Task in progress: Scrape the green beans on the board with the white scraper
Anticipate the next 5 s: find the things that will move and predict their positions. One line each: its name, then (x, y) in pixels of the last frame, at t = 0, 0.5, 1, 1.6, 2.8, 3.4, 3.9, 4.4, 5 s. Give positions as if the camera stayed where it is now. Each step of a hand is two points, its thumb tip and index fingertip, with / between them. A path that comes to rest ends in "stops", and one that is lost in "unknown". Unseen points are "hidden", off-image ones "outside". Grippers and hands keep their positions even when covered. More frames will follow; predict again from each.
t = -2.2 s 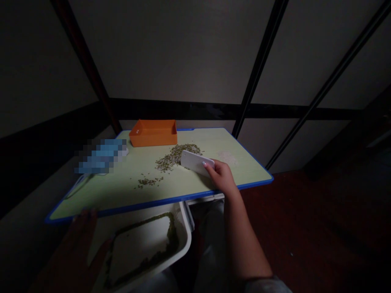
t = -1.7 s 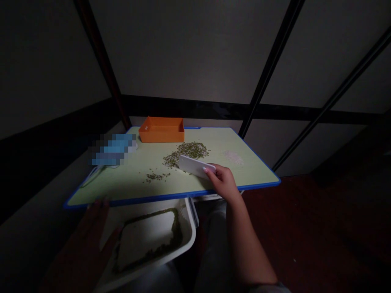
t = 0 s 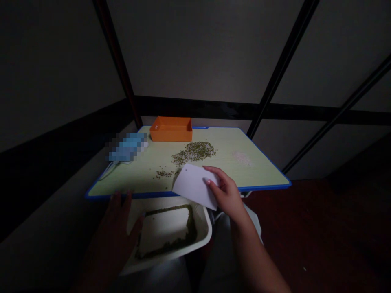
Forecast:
white plastic scraper: (195, 185) (216, 169) (204, 168) (202, 170) (195, 176) (197, 174) (185, 174) (190, 174) (203, 167)
right hand: (206, 180)/(203, 169) (225, 166)/(224, 157) (214, 164)/(212, 155) (213, 166)/(210, 158) (206, 170)/(202, 162) (208, 168)/(205, 160) (197, 168)/(192, 160) (204, 167)/(200, 159) (213, 163)/(211, 156)

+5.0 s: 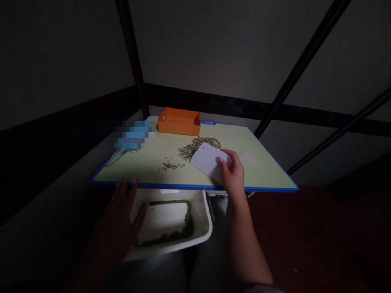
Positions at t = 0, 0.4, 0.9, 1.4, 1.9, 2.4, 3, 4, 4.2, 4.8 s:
white plastic scraper: (210, 162) (206, 162) (206, 165) (205, 165) (205, 163) (206, 164) (204, 164) (206, 163) (205, 164) (201, 163)
right hand: (221, 159)/(220, 152) (217, 159)/(216, 152) (217, 161)/(216, 154) (218, 161)/(217, 154) (217, 160)/(216, 153) (217, 160)/(217, 154) (215, 160)/(215, 154) (219, 160)/(218, 153) (217, 160)/(216, 153) (213, 159)/(211, 153)

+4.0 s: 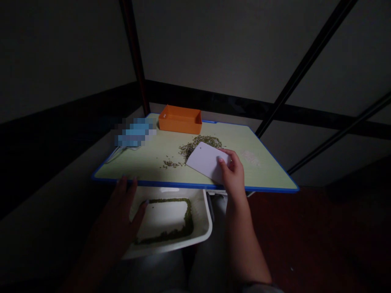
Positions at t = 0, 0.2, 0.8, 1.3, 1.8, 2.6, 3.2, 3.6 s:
white plastic scraper: (207, 162) (206, 163) (201, 162) (202, 160) (200, 161) (198, 162) (201, 165) (164, 186)
right hand: (220, 159)/(219, 152) (218, 159)/(217, 152) (214, 158)/(212, 152) (214, 157)/(213, 151) (212, 157)/(211, 151) (211, 157)/(209, 151) (211, 170)/(209, 161) (166, 200)/(157, 192)

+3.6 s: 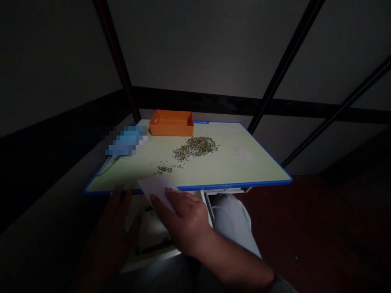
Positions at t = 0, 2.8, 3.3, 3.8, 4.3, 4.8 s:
white plastic scraper: (158, 193) (230, 155) (236, 154) (258, 155) (216, 164) (201, 159)
right hand: (162, 207)/(152, 200) (236, 168)/(230, 156) (242, 168)/(236, 154) (272, 160)/(267, 159) (231, 160)/(235, 150) (214, 156)/(211, 148)

